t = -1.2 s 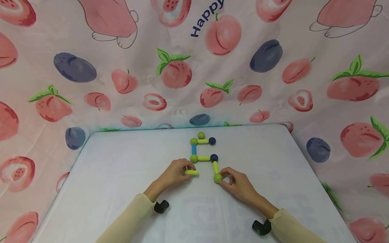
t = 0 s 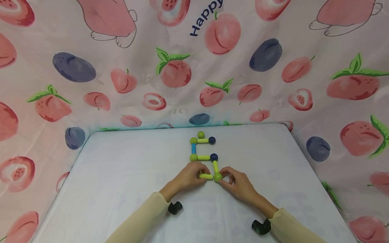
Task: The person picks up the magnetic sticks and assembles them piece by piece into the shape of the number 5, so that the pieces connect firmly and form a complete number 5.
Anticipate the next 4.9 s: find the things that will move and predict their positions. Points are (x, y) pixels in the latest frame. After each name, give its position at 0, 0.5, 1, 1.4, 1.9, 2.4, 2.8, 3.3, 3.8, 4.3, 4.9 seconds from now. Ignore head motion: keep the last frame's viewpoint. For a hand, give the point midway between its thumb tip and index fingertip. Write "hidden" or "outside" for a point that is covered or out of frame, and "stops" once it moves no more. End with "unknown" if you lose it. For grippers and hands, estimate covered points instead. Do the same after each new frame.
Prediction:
left hand: (209, 177) (209, 177) (210, 178) (209, 167) (204, 143) (203, 133) (203, 132) (205, 134) (204, 134) (201, 131) (197, 135)

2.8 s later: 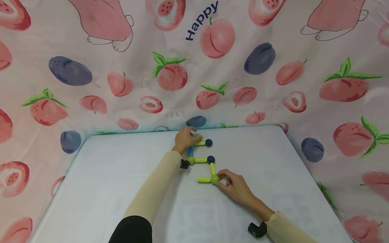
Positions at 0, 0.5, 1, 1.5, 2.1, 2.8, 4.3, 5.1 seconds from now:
green magnetic ball: (198, 137) (199, 137) (198, 136) (195, 134) (192, 138) (186, 156) (193, 181) (193, 181)
left hand: (200, 134) (201, 136) (200, 137) (197, 133) (194, 138) (188, 156) (194, 181) (194, 182)

